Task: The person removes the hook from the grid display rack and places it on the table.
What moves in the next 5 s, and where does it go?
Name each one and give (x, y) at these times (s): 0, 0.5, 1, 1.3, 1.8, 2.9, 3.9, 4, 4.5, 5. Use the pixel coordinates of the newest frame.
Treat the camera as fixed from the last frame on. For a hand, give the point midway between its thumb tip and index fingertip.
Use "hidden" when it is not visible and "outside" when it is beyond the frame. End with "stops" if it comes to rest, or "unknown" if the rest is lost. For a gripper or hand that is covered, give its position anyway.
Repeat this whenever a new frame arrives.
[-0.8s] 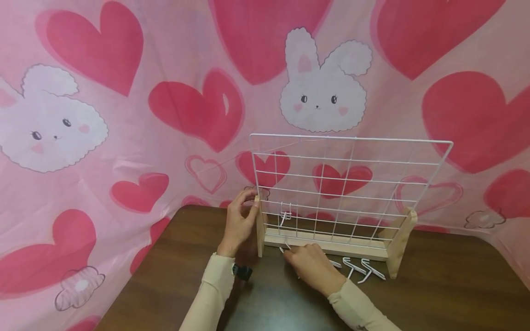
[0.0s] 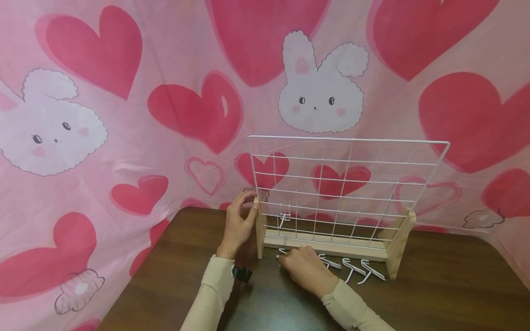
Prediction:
right hand: (286, 266) (286, 269) (283, 274) (281, 276) (285, 266) (286, 238) (280, 226) (281, 226) (283, 225) (282, 220)

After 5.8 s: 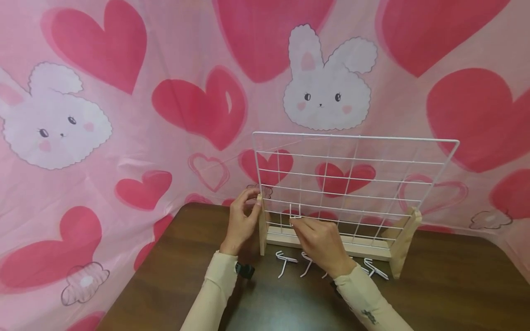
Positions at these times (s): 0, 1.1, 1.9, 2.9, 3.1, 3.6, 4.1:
white metal hook: (296, 215) (312, 244) (318, 264) (318, 276) stops
right hand: (291, 226) (312, 255) (323, 282) (323, 293) (324, 293) (326, 296) (328, 296)

